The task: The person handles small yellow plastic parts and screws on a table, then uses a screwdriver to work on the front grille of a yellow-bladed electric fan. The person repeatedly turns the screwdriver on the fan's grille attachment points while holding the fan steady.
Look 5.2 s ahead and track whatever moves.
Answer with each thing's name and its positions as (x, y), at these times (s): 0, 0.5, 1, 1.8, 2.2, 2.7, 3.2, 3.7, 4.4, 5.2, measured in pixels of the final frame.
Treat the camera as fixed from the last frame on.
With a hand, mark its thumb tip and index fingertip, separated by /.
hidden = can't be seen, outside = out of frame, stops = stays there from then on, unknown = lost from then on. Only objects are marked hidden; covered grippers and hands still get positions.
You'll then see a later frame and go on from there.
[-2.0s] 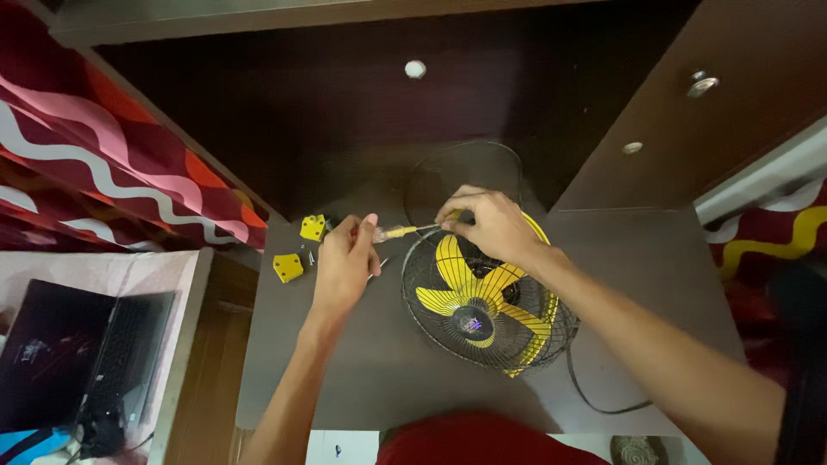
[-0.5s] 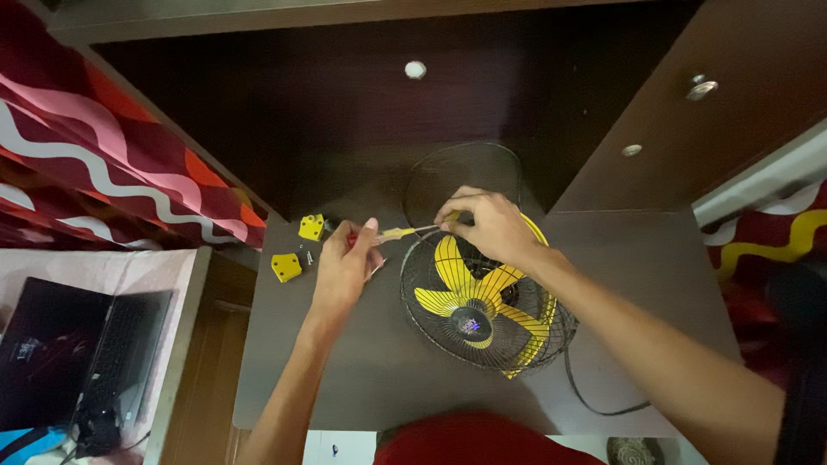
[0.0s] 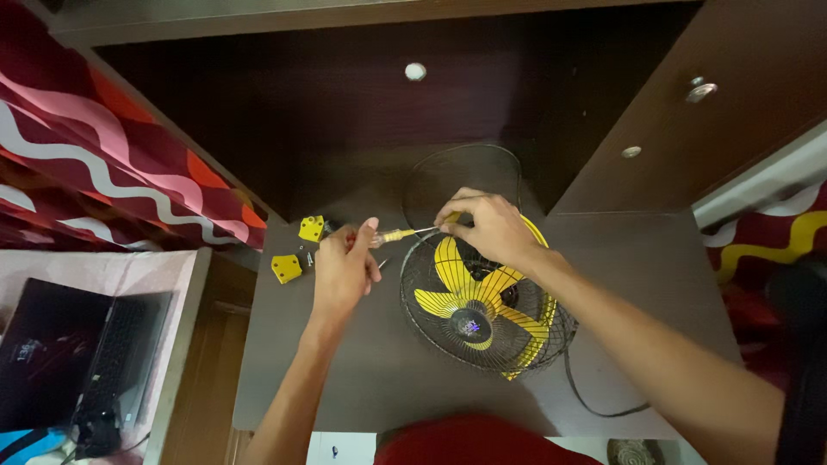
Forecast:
left hand: (372, 224)/(376, 248) (364, 226)/(373, 229) (365, 223)/(371, 233) (369, 229)/(373, 227) (372, 224)/(368, 251) (373, 221)/(372, 240) (376, 232)/(370, 226) (381, 231)/(376, 234) (382, 232)/(379, 231) (373, 233)/(374, 228)

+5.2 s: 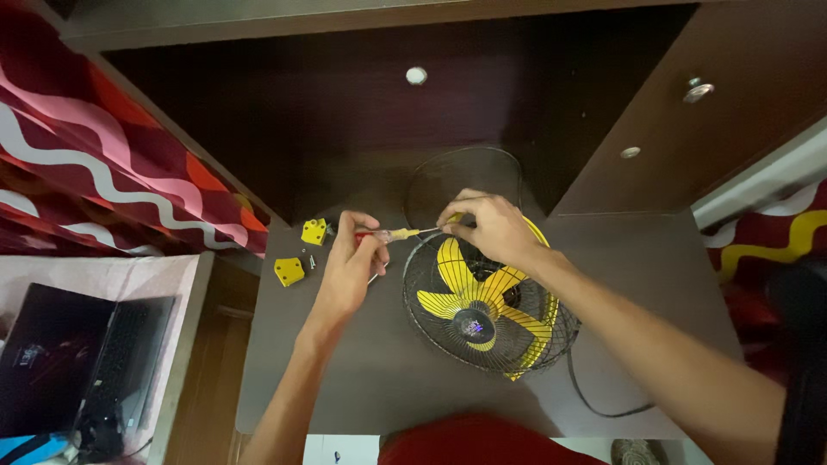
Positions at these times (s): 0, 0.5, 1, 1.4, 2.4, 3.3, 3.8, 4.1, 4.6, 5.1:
left hand: (376, 234)/(376, 229) (374, 226)/(370, 252) (374, 223)/(371, 244) (371, 230)/(376, 230) (380, 228)/(377, 248) (380, 233)/(380, 251) (385, 238)/(376, 253) (390, 240)/(374, 243) (392, 237)/(380, 261) (397, 241)/(385, 251)

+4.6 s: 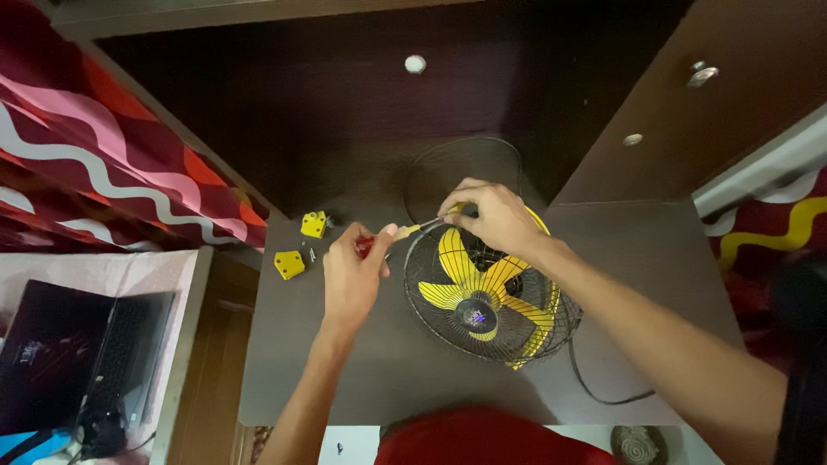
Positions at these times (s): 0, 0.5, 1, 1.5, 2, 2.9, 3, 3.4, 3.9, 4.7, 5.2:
left hand: (391, 229)/(379, 254) (396, 234)/(384, 244) (397, 233)/(377, 230) (390, 231)/(380, 247) (388, 228)/(382, 252) (399, 239)/(381, 237) (399, 238)/(384, 238) (392, 230)/(393, 251) (392, 239)/(390, 256) (383, 228)/(385, 253) (392, 233)/(384, 254)

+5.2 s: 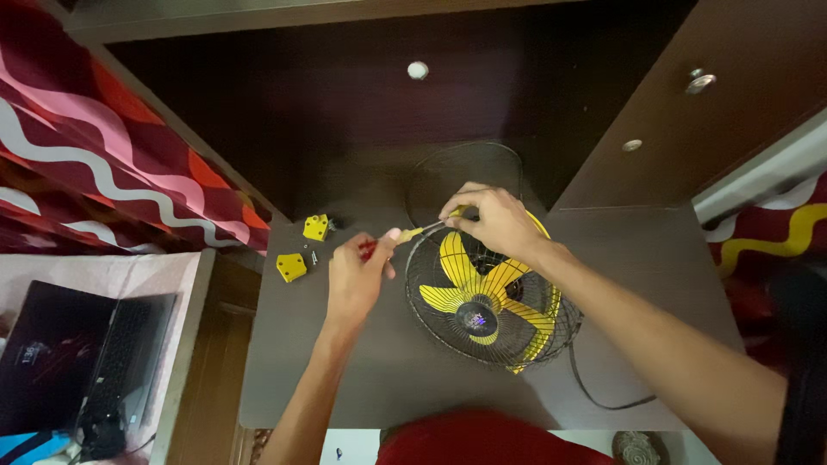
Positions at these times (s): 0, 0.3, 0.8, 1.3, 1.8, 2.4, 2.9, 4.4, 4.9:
left hand: (395, 236)/(386, 256) (378, 234)/(379, 234) (379, 222)/(380, 250) (397, 230)/(389, 255) (399, 219)/(390, 273) (405, 236)/(390, 241) (397, 233)/(392, 264) (400, 237)/(384, 230) (391, 235)/(381, 246)

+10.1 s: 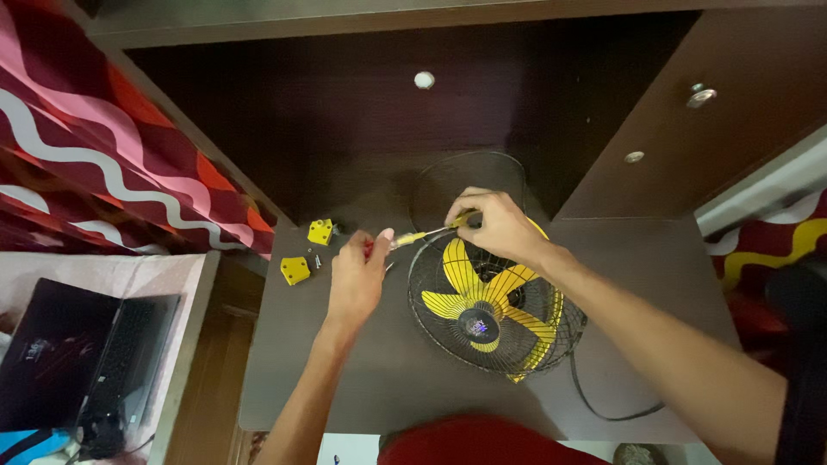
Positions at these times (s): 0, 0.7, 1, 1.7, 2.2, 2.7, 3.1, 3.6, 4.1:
left hand: (387, 234)/(382, 258) (388, 234)/(383, 242) (387, 234)/(386, 244) (393, 236)/(392, 261) (396, 237)/(390, 243) (400, 237)/(390, 233) (399, 236)/(389, 251) (397, 237)/(386, 265) (392, 235)/(387, 260)

